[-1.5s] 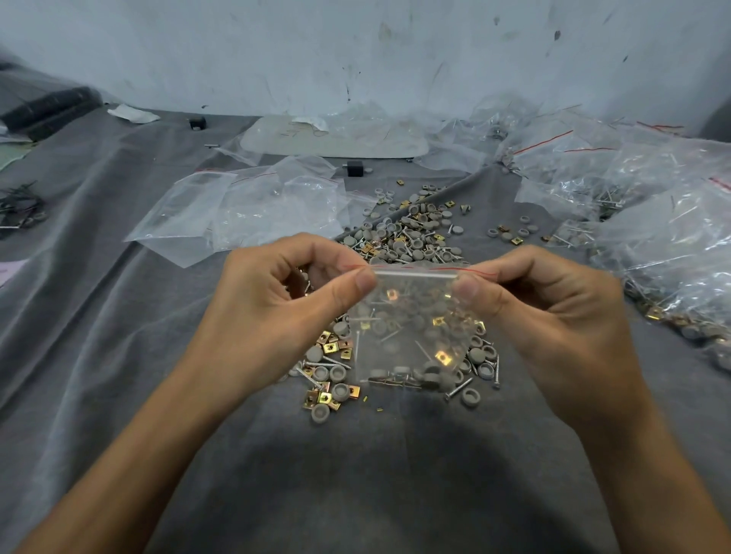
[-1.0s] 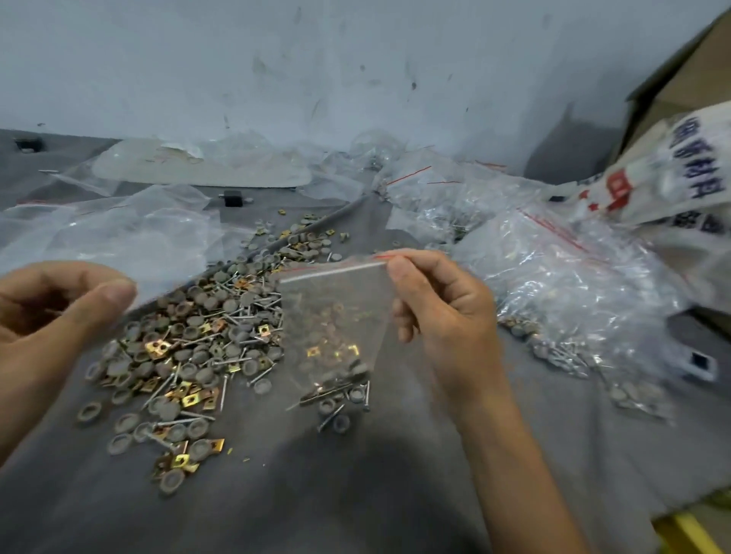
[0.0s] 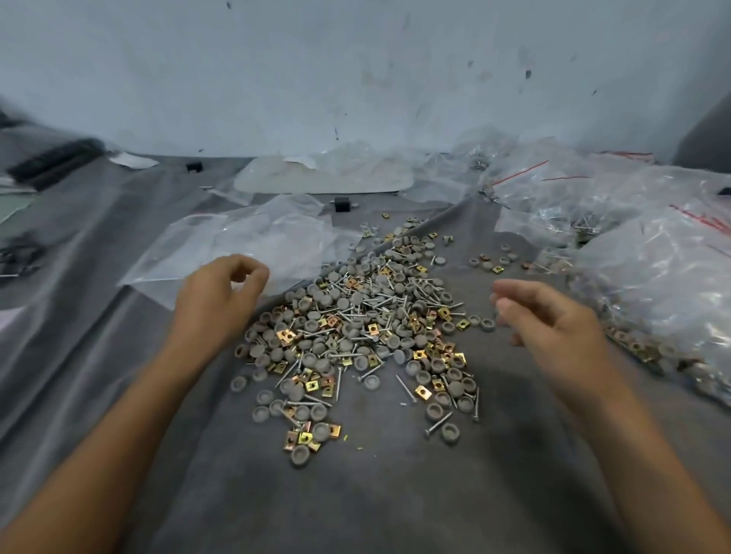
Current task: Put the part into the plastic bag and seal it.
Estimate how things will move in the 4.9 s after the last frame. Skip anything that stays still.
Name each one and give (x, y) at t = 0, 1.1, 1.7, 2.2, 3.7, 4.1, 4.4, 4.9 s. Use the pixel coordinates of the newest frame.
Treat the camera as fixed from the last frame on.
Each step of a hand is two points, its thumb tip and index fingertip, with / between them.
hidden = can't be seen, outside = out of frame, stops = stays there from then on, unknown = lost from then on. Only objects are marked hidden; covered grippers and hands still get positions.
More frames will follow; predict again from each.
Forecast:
clear zip bag with red stripe: hidden (347, 297) (387, 328) (356, 345) (381, 353) (434, 306) (451, 313) (531, 334)
left hand: (263, 267)/(267, 275) (324, 296)/(351, 300) (317, 286)/(349, 302) (304, 287)/(308, 296) (406, 449)/(372, 301) (373, 360)/(367, 374) (408, 382)/(401, 394) (413, 381)/(420, 355)
right hand: (497, 303)/(490, 282) (374, 352)/(356, 319) (412, 340)/(396, 309) (408, 331)/(375, 309) (425, 317)/(425, 323) (479, 286)/(477, 300) (507, 275)/(508, 270) (548, 264)/(566, 246)

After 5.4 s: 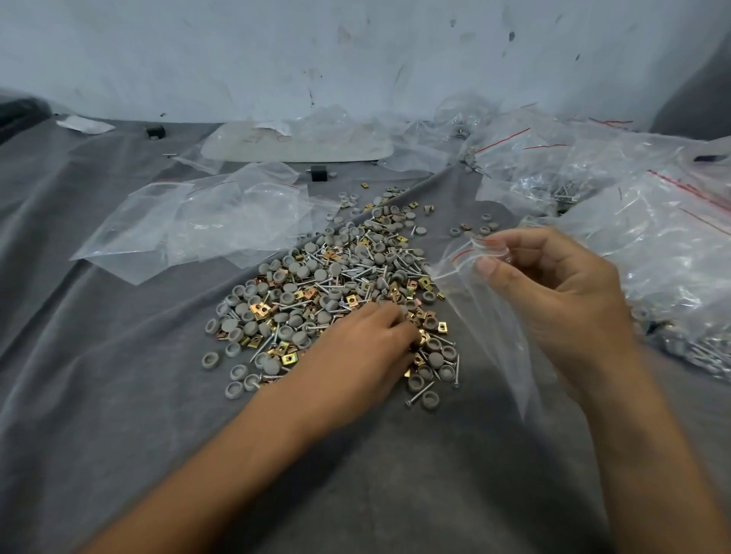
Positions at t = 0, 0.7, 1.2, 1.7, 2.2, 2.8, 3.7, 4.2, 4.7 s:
clear zip bag with red stripe: (493, 314) (453, 335) (414, 352) (414, 352) (415, 352) (416, 354) (414, 340) stops
small bunch of gray plastic caps: hidden hidden (379, 317) (378, 320) (381, 316) (393, 312) hidden hidden hidden
left hand: (420, 350)/(424, 331) (369, 339)/(380, 329) (372, 322)/(377, 309) (365, 319)/(368, 303) (375, 324)/(381, 309) (379, 309)/(392, 302) (330, 314)/(341, 271) (318, 391)/(310, 373) (314, 401)/(316, 386)
right hand: (479, 264)/(488, 243) (434, 309)/(428, 280) (401, 335)/(389, 310) (396, 333)/(387, 307) (396, 333)/(386, 309) (399, 329)/(389, 304) (406, 320)/(402, 295) stops

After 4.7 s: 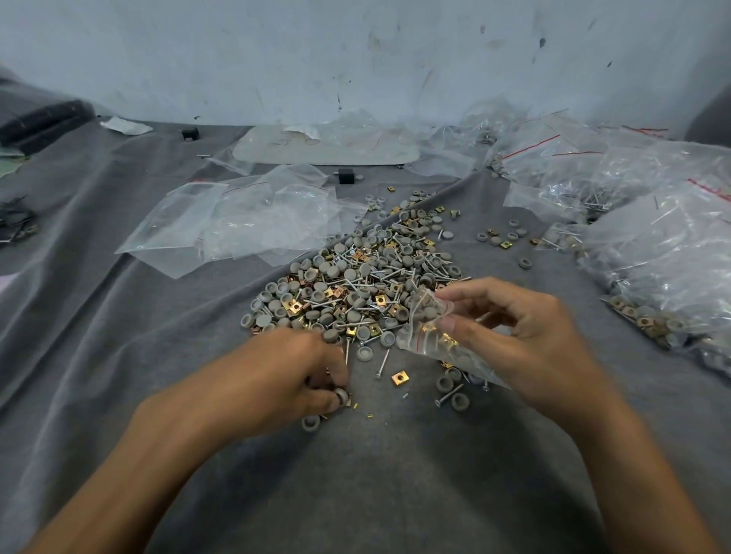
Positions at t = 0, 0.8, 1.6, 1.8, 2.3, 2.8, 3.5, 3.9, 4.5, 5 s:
clear zip bag with red stripe: (445, 340) (441, 346) (475, 326) (481, 315) (479, 319) (436, 339) (453, 324) stops
gray plastic cap: (340, 396) (394, 326) hidden hidden hidden hidden hidden hidden hidden hidden
left hand: (346, 397)/(347, 382) (395, 330)/(389, 330) (369, 301)/(374, 294) (388, 330)/(386, 330) (444, 387)/(431, 381) (365, 306)/(351, 323) (298, 342)/(280, 344) (288, 391)/(306, 369) (309, 378)/(311, 369) (316, 361)/(310, 361)
right hand: (441, 325)/(436, 300) (432, 329)/(427, 304) (470, 289)/(465, 270) (490, 273)/(489, 257) (484, 279)/(480, 259) (436, 323)/(423, 296) (456, 302)/(449, 281) stops

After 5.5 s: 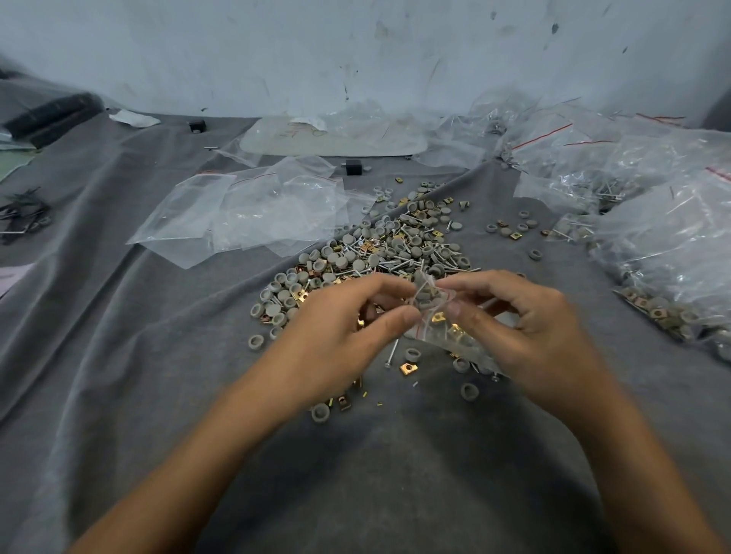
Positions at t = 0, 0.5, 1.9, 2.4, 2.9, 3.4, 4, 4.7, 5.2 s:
clear zip bag with red stripe: (451, 329) (449, 324) (450, 324) (451, 325) (450, 322) (449, 326) (462, 316) (452, 321) (454, 327)
left hand: (416, 309)/(420, 295) (335, 358)/(341, 351) (367, 305)/(360, 316) (421, 279)/(422, 294) (372, 282)/(370, 298) (418, 304)/(424, 293) (367, 332)/(350, 336) (352, 330)/(342, 335) (422, 308)/(430, 306)
right hand: (447, 308)/(438, 283) (454, 306)/(443, 283) (453, 308)/(444, 283) (451, 306)/(442, 284) (451, 307)/(440, 285) (447, 308)/(435, 286) (468, 291)/(458, 271) (458, 301)/(445, 280) (449, 308)/(438, 285)

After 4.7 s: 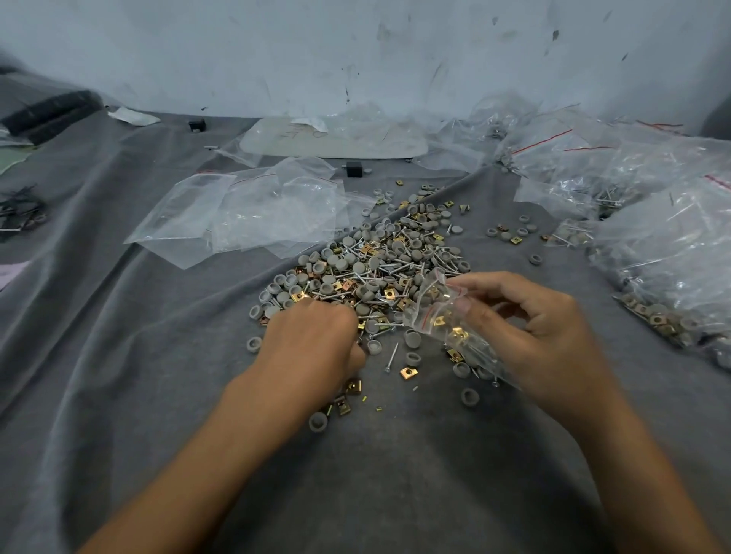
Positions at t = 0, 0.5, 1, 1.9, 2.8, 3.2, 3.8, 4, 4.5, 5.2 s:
clear zip bag with red stripe: (453, 326) (456, 332) (460, 321) (463, 323) (466, 324) (462, 323) (465, 324) (463, 325) (465, 323) (525, 297)
left hand: (352, 333)/(341, 338) (424, 313)/(431, 310) (403, 337)/(375, 328) (401, 326)/(402, 313) (370, 260)/(370, 277) (417, 280)/(412, 298) (415, 271)/(422, 283) (410, 264)/(411, 277) (422, 286)/(428, 294) (368, 304)/(369, 293)
right hand: (459, 305)/(447, 284) (450, 313)/(440, 289) (468, 297)/(459, 278) (471, 298)/(459, 279) (468, 300)/(456, 280) (462, 301)/(449, 282) (466, 299)/(456, 279) (468, 299)/(457, 279) (468, 298)/(456, 279) (555, 250)/(539, 236)

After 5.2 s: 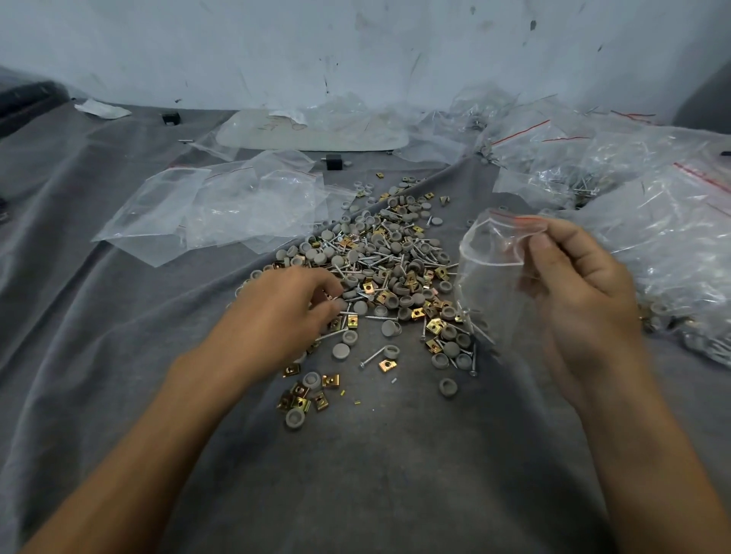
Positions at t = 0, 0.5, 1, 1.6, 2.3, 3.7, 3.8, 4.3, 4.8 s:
clear zip bag with red stripe: (499, 286) (510, 286) (504, 289) (453, 300) (443, 311) (493, 289) (488, 291) (456, 298) (431, 307)
brass square clip: hidden hidden hidden hidden hidden hidden hidden (349, 277) (385, 286)
left hand: (345, 297)/(347, 286) (372, 292)/(380, 279) (393, 295)/(393, 279) (340, 275)/(341, 279) (409, 291)/(413, 284) (404, 346)/(399, 334) (396, 350)/(391, 341) (344, 286)/(352, 295) (382, 279)/(388, 296)
right hand: (528, 238)/(511, 225) (544, 237)/(528, 230) (534, 240)/(515, 233) (475, 264)/(453, 253) (447, 279)/(425, 269) (522, 241)/(505, 230) (516, 243)/(499, 231) (479, 257)/(456, 245) (443, 282)/(420, 269)

